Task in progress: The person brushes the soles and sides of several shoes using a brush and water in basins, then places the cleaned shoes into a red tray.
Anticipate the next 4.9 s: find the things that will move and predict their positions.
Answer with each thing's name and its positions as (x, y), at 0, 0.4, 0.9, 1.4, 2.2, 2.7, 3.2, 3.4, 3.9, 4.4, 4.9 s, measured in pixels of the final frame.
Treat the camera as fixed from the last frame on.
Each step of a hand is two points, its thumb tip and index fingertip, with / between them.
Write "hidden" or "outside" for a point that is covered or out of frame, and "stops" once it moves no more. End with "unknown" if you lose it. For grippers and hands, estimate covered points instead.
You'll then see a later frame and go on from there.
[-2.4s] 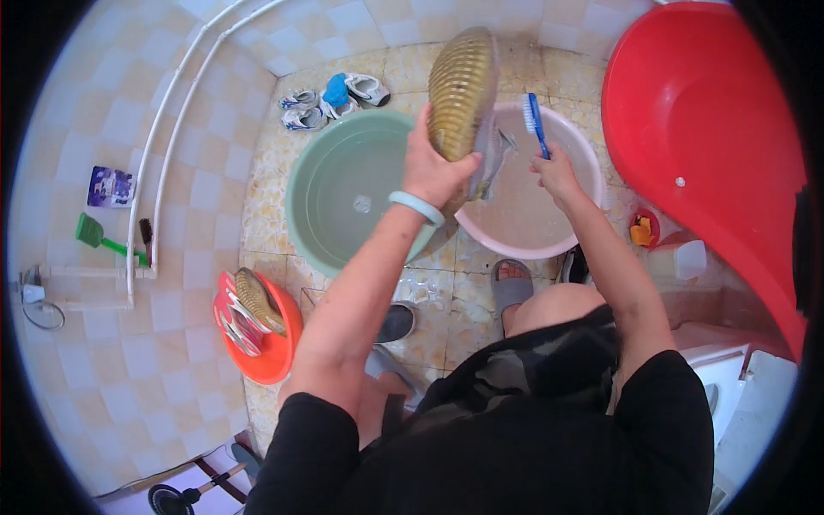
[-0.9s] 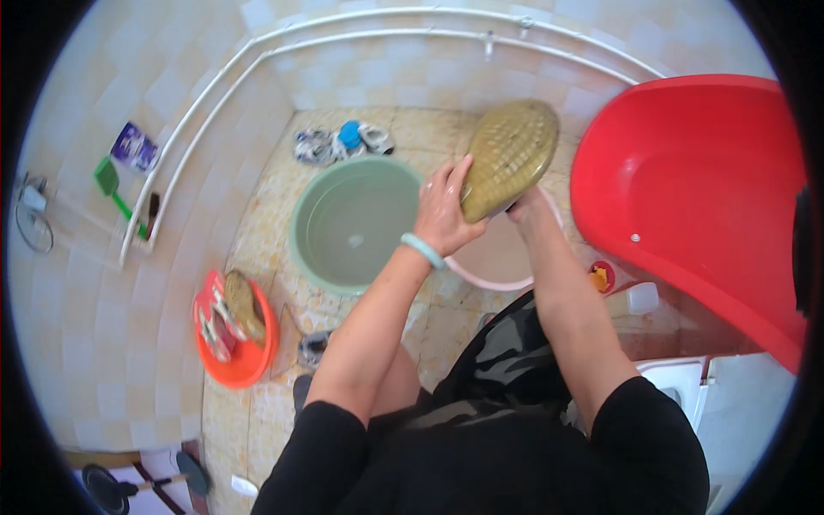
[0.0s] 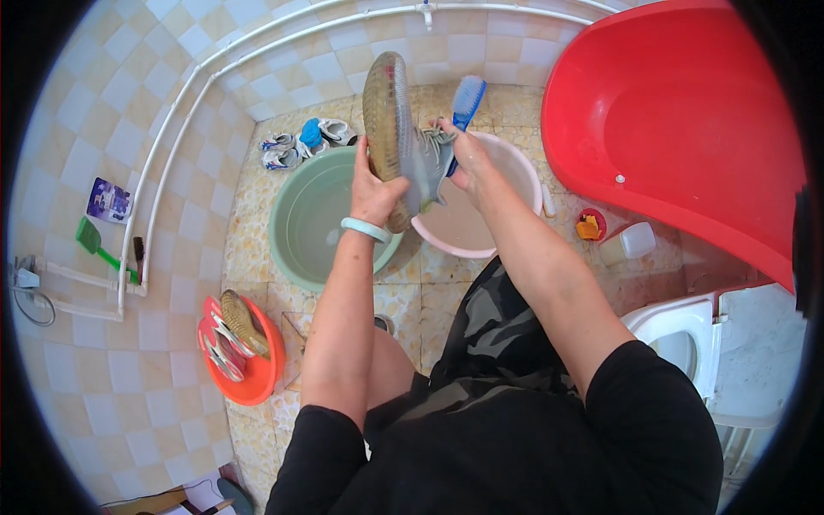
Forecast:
gray knit sneaker with gum sole: (402, 142) (405, 123) (419, 123) (393, 145) (347, 119) (396, 84) (397, 86) (396, 87) (367, 98) (345, 131) (335, 141)
blue scrub brush: (463, 113) (462, 108) (456, 79) (430, 100) (417, 126) hidden hidden hidden (439, 104) (376, 98) (375, 115)
left hand: (407, 178)/(369, 137) (423, 188)/(372, 136) (427, 197)/(390, 133) (401, 176)/(377, 141) (379, 146)/(327, 127) (420, 144)/(348, 120) (420, 143)/(353, 117) (421, 145)/(352, 118) (397, 151)/(316, 141) (366, 193)/(315, 158) (366, 189)/(305, 169)
right hand: (444, 116)/(431, 124) (430, 123)/(417, 129) (413, 117)/(401, 124) (420, 113)/(411, 128) (408, 124)/(388, 140) (411, 123)/(395, 134) (405, 122)/(389, 135) (405, 121)/(388, 135) (411, 114)/(392, 127) (363, 123)/(342, 131) (346, 142)/(324, 151)

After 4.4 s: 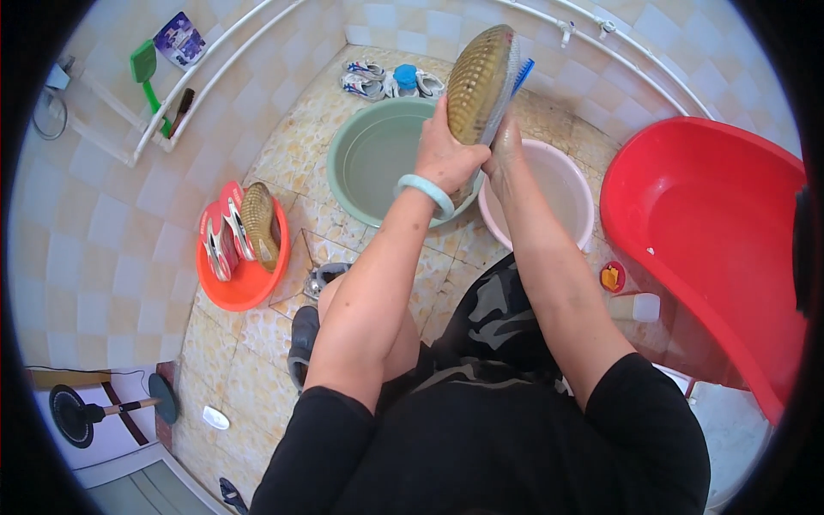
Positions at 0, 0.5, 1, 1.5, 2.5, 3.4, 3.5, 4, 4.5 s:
gray knit sneaker with gum sole: (482, 90) (469, 93) (460, 94) (415, 95) (500, 79) (499, 84) (500, 84) (497, 85) (431, 81)
blue scrub brush: (519, 80) (512, 92) (497, 95) (504, 113) hidden hidden hidden hidden hidden
left hand: (481, 150)/(442, 97) (483, 147)/(428, 102) (474, 140)/(428, 103) (424, 101)/(395, 87) (507, 135)/(453, 79) (505, 139)/(450, 78) (504, 139)/(449, 78) (502, 139)/(445, 80) (436, 157)/(380, 108)
right hand: (498, 93)/(472, 89) (475, 99)/(448, 97) (465, 100)/(441, 100) (485, 108)/(473, 112) (478, 118)/(455, 111) (471, 118)/(449, 110) (472, 117)/(450, 111) (464, 117)/(447, 113) (447, 129)/(442, 130)

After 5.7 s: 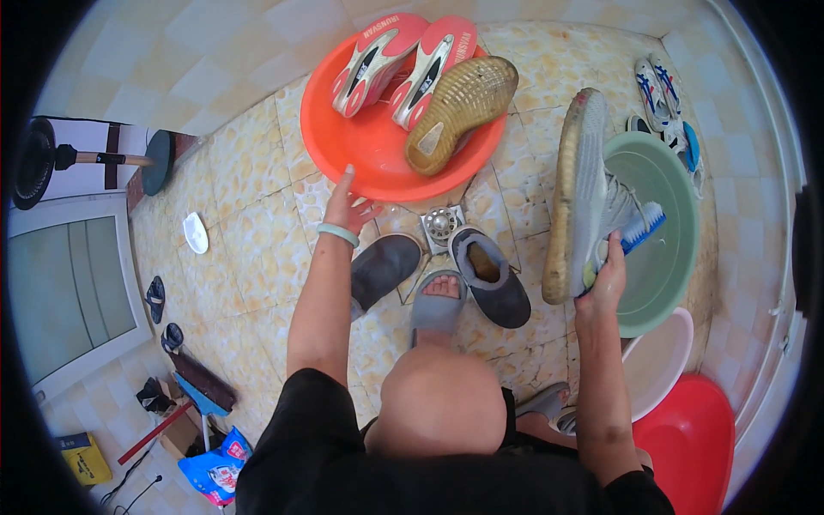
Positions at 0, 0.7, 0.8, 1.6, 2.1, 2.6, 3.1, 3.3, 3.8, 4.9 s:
gray knit sneaker with gum sole: (585, 196) (577, 215) (575, 214) (555, 196) (481, 151) (406, 106) (404, 84) (412, 88) (422, 85) (620, 32)
blue scrub brush: (637, 232) (632, 244) (630, 243) (612, 226) (563, 165) (529, 140) (534, 171) (533, 167) (505, 201) (689, 221)
orange plastic basin: (404, 116) (402, 119) (403, 119) (428, 130) (424, 129) (424, 129) (431, 133) (430, 134) (427, 132) (628, 101)
second gray knit sneaker with gum sole: (461, 112) (460, 112) (461, 112) (490, 123) (516, 93) (516, 93) (492, 122) (492, 123) (492, 122) (702, 136)
pink and white sneaker: (376, 63) (370, 68) (370, 68) (398, 78) (396, 75) (396, 75) (415, 32) (399, 47) (397, 51) outside
pink and white sneaker: (431, 68) (428, 75) (430, 75) (457, 84) (485, 49) (485, 49) (487, 75) (487, 74) (496, 64) (745, 112)
left hand: (355, 168)/(358, 176) (373, 183)/(374, 173) (374, 184)/(376, 173) (416, 199)/(418, 189) (395, 211)/(409, 188) (411, 115)/(401, 88) (416, 123)/(373, 79) (433, 125)/(385, 81) (454, 130)/(392, 82) (644, 115)/outside
right hand: (615, 231)/(598, 220) (610, 245)/(592, 236) (608, 244)/(590, 235) (589, 226)/(568, 216) (535, 170)/(519, 173) (509, 134)/(494, 142) (516, 161)/(511, 171) (506, 156)/(502, 167) (495, 167)/(492, 168) (663, 203)/(664, 195)

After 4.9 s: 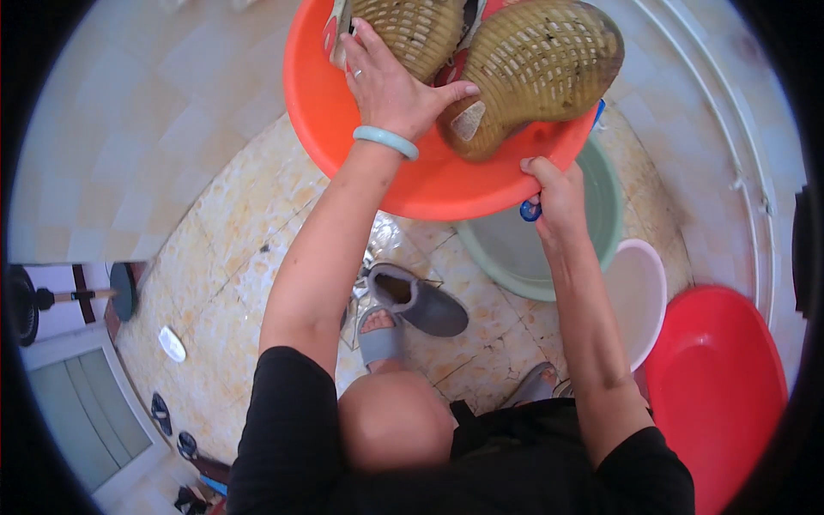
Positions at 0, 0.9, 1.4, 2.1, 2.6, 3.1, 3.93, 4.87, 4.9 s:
gray knit sneaker with gum sole: (409, 32) (556, 29) (634, 46) (629, 56) (632, 65) (635, 73) (630, 78) (607, 77) (609, 69)
blue scrub brush: (566, 161) (746, 223) (749, 224) (745, 226) (746, 223) (747, 225) (747, 224) (669, 274) (669, 272)
orange plastic basin: (440, 90) (716, 145) (704, 141) (697, 145) (710, 159) (700, 159) (684, 159) (638, 155) (638, 149)
second gray knit sneaker with gum sole: (532, 73) (731, 174) (722, 172) (721, 181) (724, 185) (720, 184) (717, 185) (688, 179) (688, 177)
pink and white sneaker: (340, 26) hidden outside outside (718, 38) (663, 15) hidden (579, 46) (582, 39)
pink and white sneaker: (474, 23) hidden (734, 91) (716, 91) (718, 101) (704, 98) (695, 101) (679, 76) (681, 75)
right hand: (528, 159)/(528, 152) (705, 234)/(706, 212) (704, 240)/(712, 213) (700, 240)/(710, 212) (704, 240)/(715, 212) (705, 243)/(715, 217) (700, 246)/(705, 225) (682, 227)/(682, 213) (679, 223)/(678, 209)

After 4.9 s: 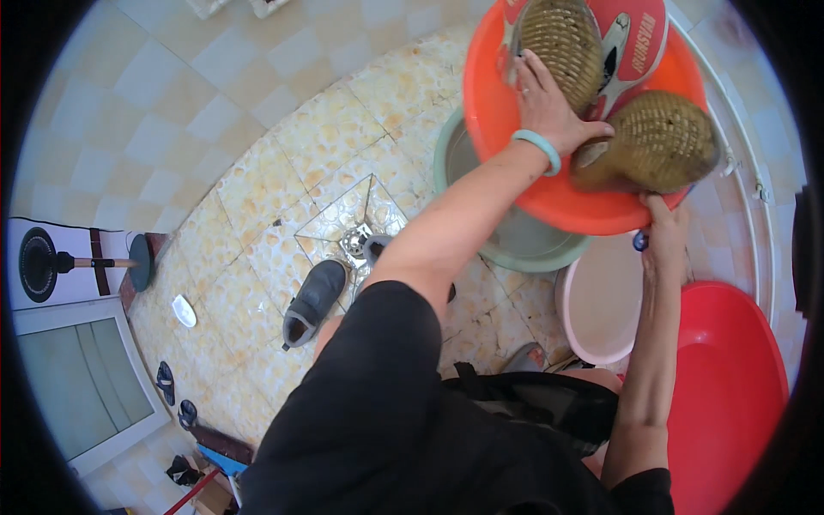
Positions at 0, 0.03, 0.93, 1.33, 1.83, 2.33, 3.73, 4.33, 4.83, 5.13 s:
gray knit sneaker with gum sole: (559, 58) (560, 52) (294, 136) (300, 147) (305, 148) (298, 157) (307, 158) stops
blue scrub brush: (641, 238) (640, 235) (390, 168) (397, 171) (407, 168) (412, 207) (680, 304) (624, 343) (568, 383) (590, 406)
orange plastic basin: (583, 118) (582, 113) (306, 164) (314, 170) (316, 164) stops
second gray knit sneaker with gum sole: (648, 143) (647, 141) (340, 160) (346, 163) (353, 157) stops
pink and white sneaker: (512, 32) (514, 27) (267, 123) (276, 130) stops
pink and white sneaker: (627, 49) (629, 47) (323, 110) (327, 118) (334, 112) stops
dark gray fleece-lined slipper: (406, 267) (406, 267) (406, 267) (406, 267) (406, 267) (408, 266) (420, 234) (405, 273) (395, 297) (395, 297)
black and gray Nike sneaker: (575, 366) (575, 366) (575, 366) (575, 366) (575, 366) (575, 366) (575, 366) (575, 366) (556, 373) (593, 381)
left hand: (609, 130)/(521, 52) (604, 128)/(518, 48) (316, 171)/(271, 139) (311, 181)/(282, 144) (315, 182)/(286, 147) (298, 185)/(271, 160) (372, 208)/(366, 194) (305, 288)/(300, 288) (321, 291)/(312, 296) (399, 212)/(389, 224)
right hand: (650, 191)/(650, 179) (646, 187)/(645, 176) (367, 182)/(368, 178) (375, 174)/(375, 176) (386, 172)/(388, 181) (416, 234)/(419, 228) (669, 332)/(672, 318) (613, 340)/(612, 343) (548, 381)/(558, 387) (572, 397)/(577, 400)

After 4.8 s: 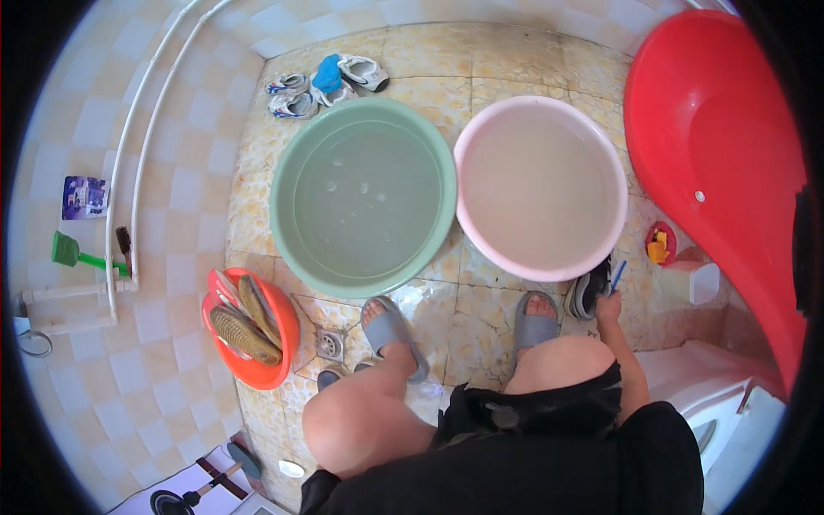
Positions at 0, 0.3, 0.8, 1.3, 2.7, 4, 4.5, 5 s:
blue scrub brush: (617, 277) (652, 284) (675, 251) (640, 210) (384, 209) (370, 59) (380, 179) (391, 217)
green plastic basin: (363, 197) (363, 197) (368, 201) (363, 214) (375, 224) stops
black and gray Nike sneaker: (588, 287) (626, 268) (638, 234) (592, 202) (351, 228) (351, 228) (387, 247) (389, 246)
black and gray Nike sneaker: hidden hidden hidden (306, 132) (306, 132) (325, 105) (304, 208) (325, 219)
left hand: (338, 395)/(340, 400) (322, 306)/(337, 311) (351, 277)/(354, 272) (349, 298)/(351, 290) (330, 265)/(315, 245) (362, 285)/(349, 259) (389, 236)/(388, 217) (406, 253)/(406, 246)
right hand: (595, 293)/(611, 288) (625, 293)/(636, 288) (642, 259)/(651, 248) (615, 234)/(622, 212) (399, 224)/(406, 204) (367, 68)/(376, 65) (374, 192)/(381, 199) (380, 218)/(378, 235)

